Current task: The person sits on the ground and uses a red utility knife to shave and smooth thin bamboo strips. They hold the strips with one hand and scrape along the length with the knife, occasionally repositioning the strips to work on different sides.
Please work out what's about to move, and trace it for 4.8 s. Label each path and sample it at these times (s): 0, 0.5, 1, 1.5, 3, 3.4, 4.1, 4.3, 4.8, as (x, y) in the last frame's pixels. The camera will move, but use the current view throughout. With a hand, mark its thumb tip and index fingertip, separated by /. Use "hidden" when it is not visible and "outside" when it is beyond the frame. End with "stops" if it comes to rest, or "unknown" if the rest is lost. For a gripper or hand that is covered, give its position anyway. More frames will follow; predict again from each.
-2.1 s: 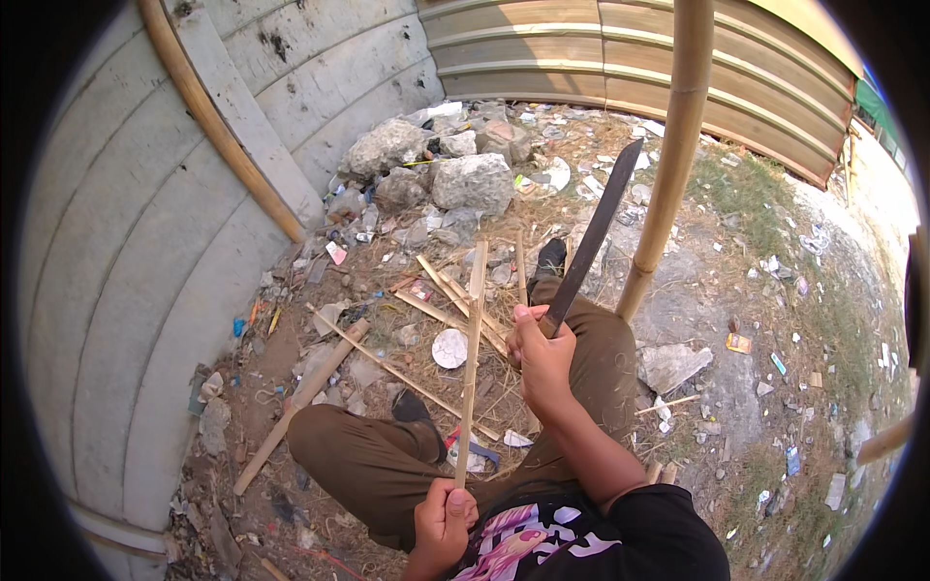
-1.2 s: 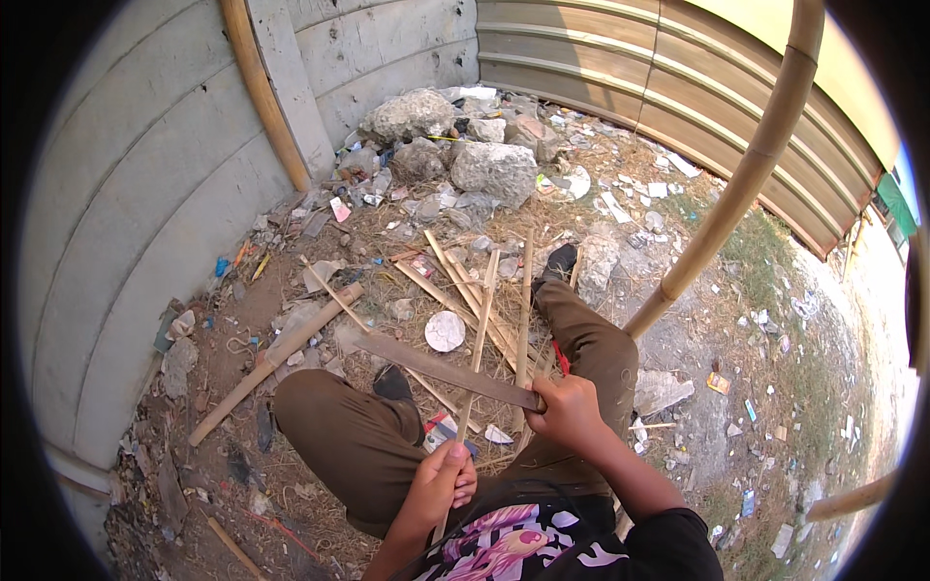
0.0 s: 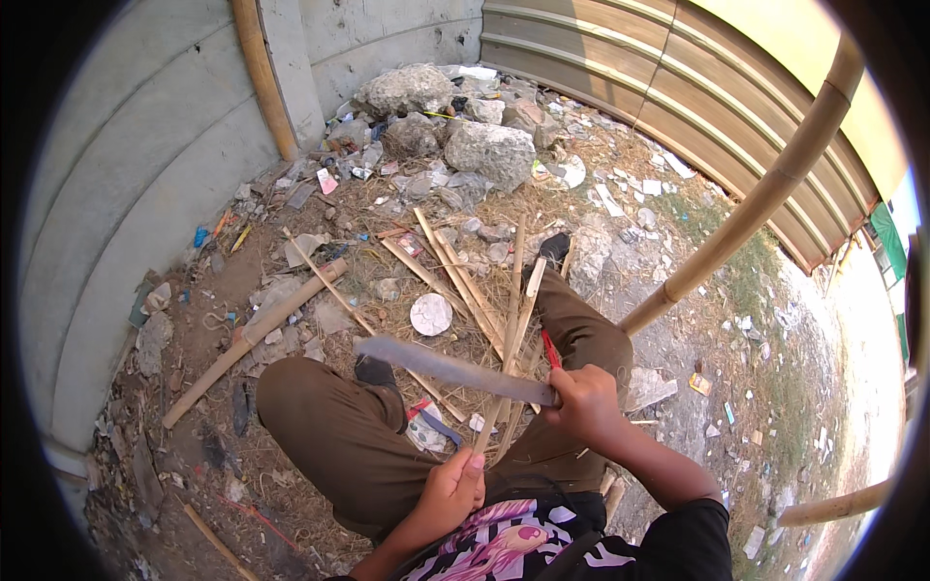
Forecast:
long dark machete: (465, 375) (464, 353) (450, 405) (503, 299) (460, 385) (483, 364) (442, 373) (441, 379) (457, 348)
thin bamboo strip: (503, 382) (492, 386) (500, 387) (503, 377) (508, 375) (524, 380) (475, 362) (476, 369) (482, 333)
left hand: (480, 460)/(476, 480) (472, 459)/(468, 479) (477, 462)/(469, 484) (476, 462)/(475, 483) (484, 462)/(478, 481) (494, 477)/(488, 494) (459, 428)/(462, 455) (457, 431)/(461, 454) (459, 384)/(460, 404)
right hand: (548, 399)/(561, 392) (540, 388)/(548, 377) (538, 402)/(550, 393) (558, 354)/(570, 352) (552, 411)/(561, 399) (550, 417)/(561, 411) (505, 415)/(516, 410) (507, 428)/(517, 420) (502, 400)/(512, 397)

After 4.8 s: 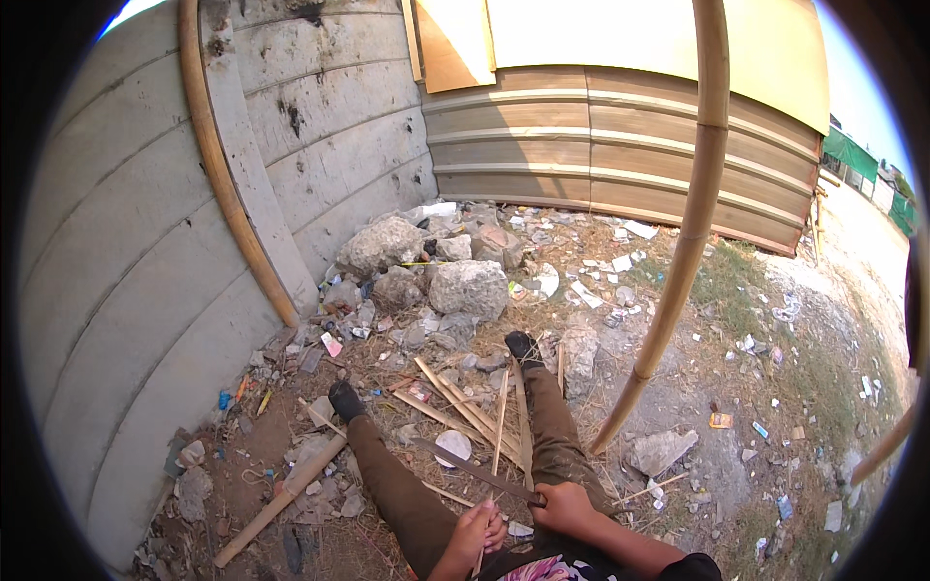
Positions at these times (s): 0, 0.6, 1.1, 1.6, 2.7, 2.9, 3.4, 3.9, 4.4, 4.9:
long dark machete: (481, 474) (463, 389) (450, 499) (470, 404) (436, 488) (457, 389) (452, 407) (442, 543) (496, 382) (518, 371)
thin bamboo strip: (496, 458) (489, 445) (489, 445) (477, 451) (482, 449) (478, 452) (475, 472) (473, 482) (503, 471) (522, 474)
left hand: (487, 501)/(491, 515) (491, 519)/(500, 533) (494, 527)/(498, 543) (483, 524)/(487, 543) (484, 527)/(498, 536) (477, 529)/(492, 549) (477, 525)/(489, 546) (477, 537)/(484, 551) (489, 537)/(499, 550) (509, 556)/(508, 567)
right hand: (529, 505)/(538, 500) (519, 445)/(528, 437) (520, 465)/(534, 455) (534, 437)/(543, 430) (513, 465)/(525, 457) (524, 438)/(536, 430) (526, 443)/(536, 435) (522, 514)/(524, 505) (539, 433)/(553, 437) (558, 436)/(566, 428)

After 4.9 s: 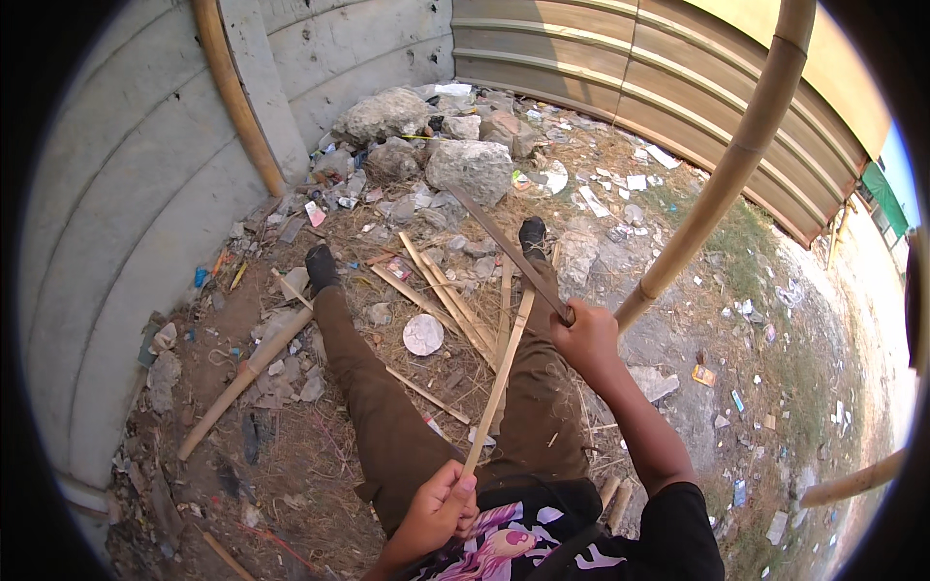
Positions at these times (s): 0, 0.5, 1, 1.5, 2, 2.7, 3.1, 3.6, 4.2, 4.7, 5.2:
long dark machete: (513, 256) (473, 303) (437, 315) (435, 332) (410, 361) stops
thin bamboo strip: (500, 381) (497, 386) (464, 383) (438, 398) (439, 395) (377, 396) (373, 399) (385, 401) (428, 409) (437, 418) (434, 373)
red utility knife: hidden hidden hidden hidden hidden (552, 359) (563, 359) (581, 360) (611, 361) (609, 350) (488, 395)
left hand: (471, 479)/(468, 491) (462, 460)/(460, 487) (447, 454)/(451, 485) (420, 441)/(424, 467) (419, 436)/(421, 460) (367, 426)/(376, 446) (365, 429)/(372, 448) (379, 432)/(384, 450) (414, 443)/(419, 463) (428, 457)/(431, 474) (471, 430)/(440, 425)
right hand: (547, 341)/(557, 334) (526, 356)/(538, 353) (505, 343)/(517, 341) (444, 376)/(452, 375) (584, 400)/(585, 397) (589, 401)/(586, 404) (576, 425)/(576, 427) (575, 373)/(577, 374) (636, 373)/(634, 363) (617, 361)/(626, 351) (499, 422)/(493, 406)

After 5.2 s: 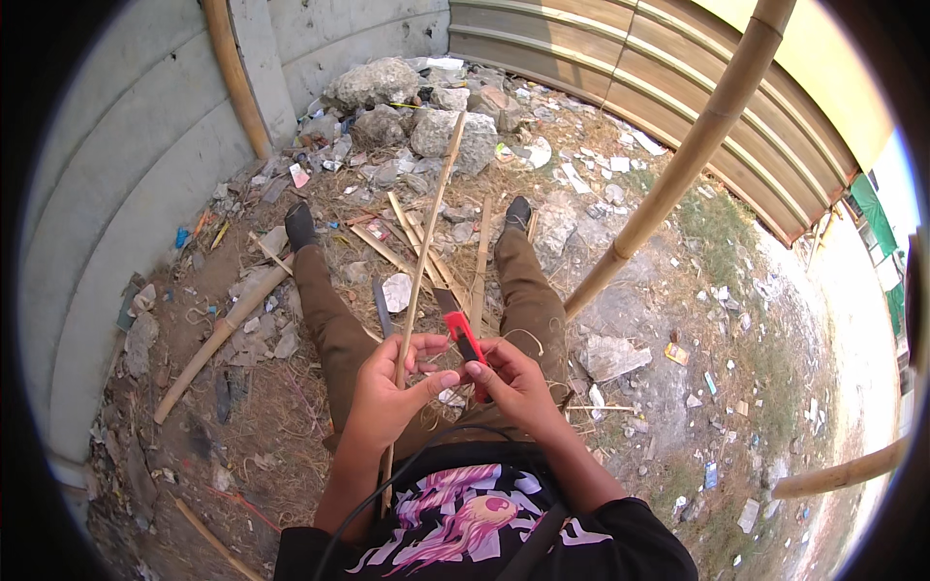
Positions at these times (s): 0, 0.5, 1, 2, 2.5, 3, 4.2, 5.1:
thin bamboo strip: (411, 312) (422, 308) (480, 295) (455, 395) (446, 404) (434, 416) (431, 432) (430, 428)
red utility knife: (464, 338) (447, 381) (488, 356) (501, 350) (496, 350) (490, 352) (495, 363) (500, 343)
left hand: (446, 372)/(415, 366) (451, 381)/(414, 372) (500, 374)/(458, 358) (451, 405)/(450, 429) (438, 413)/(439, 436) (418, 439)/(414, 459) (404, 462)/(405, 487) (404, 458)/(400, 484)
right hand: (474, 366)/(468, 352) (487, 373)/(475, 369) (514, 376)/(513, 354) (503, 361)/(520, 366) (495, 360)/(512, 368) (490, 363)/(510, 372) (492, 374)/(514, 370) (512, 352)/(520, 365)

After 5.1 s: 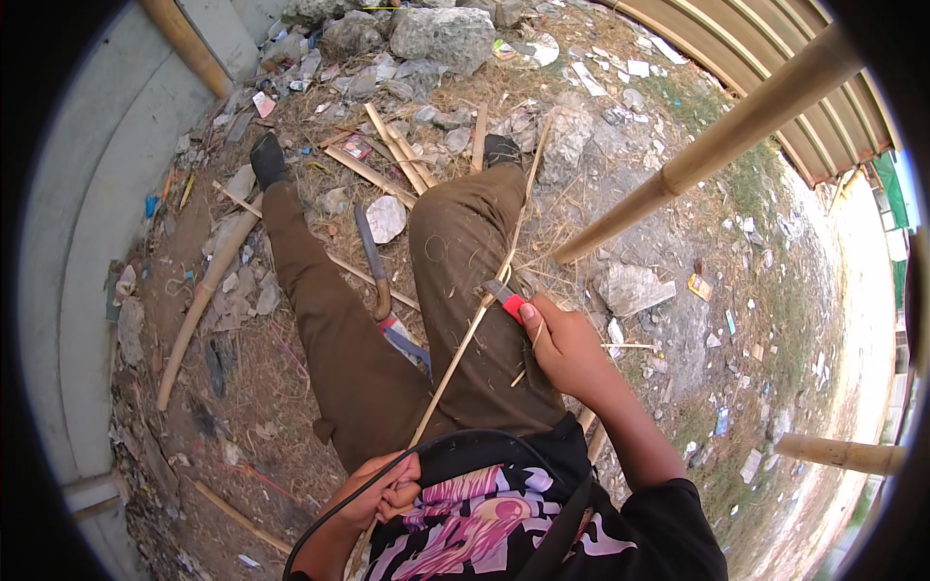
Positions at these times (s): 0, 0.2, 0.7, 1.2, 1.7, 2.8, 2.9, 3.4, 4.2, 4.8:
thin bamboo strip: (429, 413) (437, 412) (440, 418) (437, 408) (448, 401) (455, 385) (456, 379) (450, 370) (452, 366) (457, 363)
red utility knife: (511, 304) (503, 311) (510, 320) (536, 306) (515, 299) (507, 296) (505, 305) (503, 310) (516, 264) (520, 249)
left hand: (401, 453)/(401, 483) (412, 455)/(409, 487) (415, 456)/(416, 490) (411, 453)/(417, 484) (426, 443)/(422, 476) (435, 433)/(440, 468) (433, 431)/(437, 466) (426, 424)/(429, 458) stops
right hand: (527, 313)/(537, 326) (517, 317)/(529, 330) (521, 323)/(529, 336) (537, 330)/(538, 321) (514, 317)/(534, 314) (510, 317)/(530, 311) (510, 322)/(531, 313) (517, 319)/(533, 306) (515, 288)/(528, 285) (519, 277)/(535, 274)

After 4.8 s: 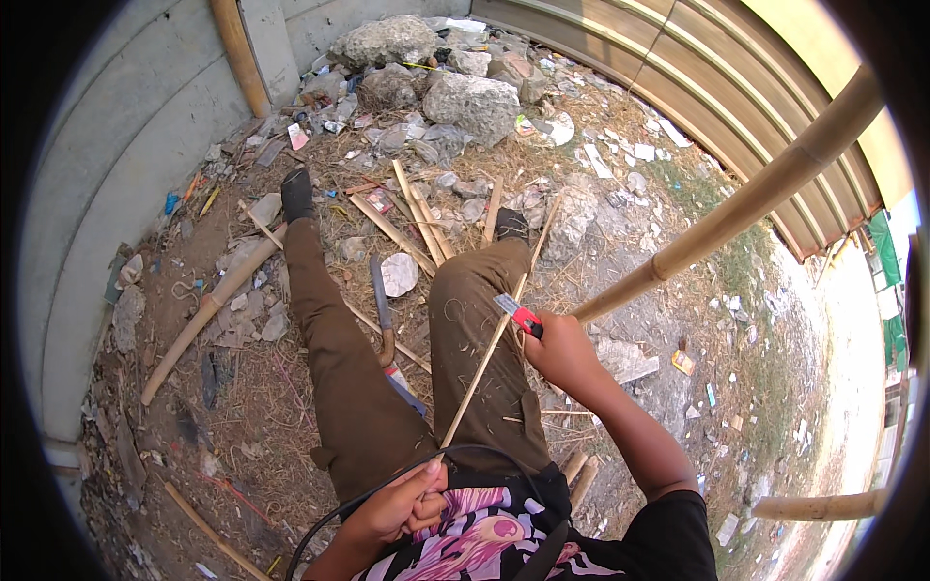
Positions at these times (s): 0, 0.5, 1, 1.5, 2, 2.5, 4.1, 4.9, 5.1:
thin bamboo strip: (462, 410) (462, 409) (462, 412) (460, 411) (459, 414) (346, 400) (464, 380) (417, 265) (397, 300)
red utility knife: (525, 318) (518, 326) (514, 344) (499, 370) (493, 388) (583, 381) (546, 286) (508, 202) (502, 219)
left hand: (432, 460)/(432, 491) (433, 459)/(433, 491) (433, 465)/(432, 493) (434, 463)/(434, 495) (431, 466)/(432, 498) (346, 438)/(357, 466) (405, 458)/(397, 490) (376, 346)/(386, 373) (380, 360)/(396, 381)
right hand: (522, 343)/(535, 342) (524, 343)/(537, 343) (517, 363)/(530, 363) (502, 387)/(522, 382) (490, 404)/(503, 403) (563, 395)/(556, 363) (537, 302)/(573, 312) (514, 197)/(479, 226) (518, 211)/(476, 233)

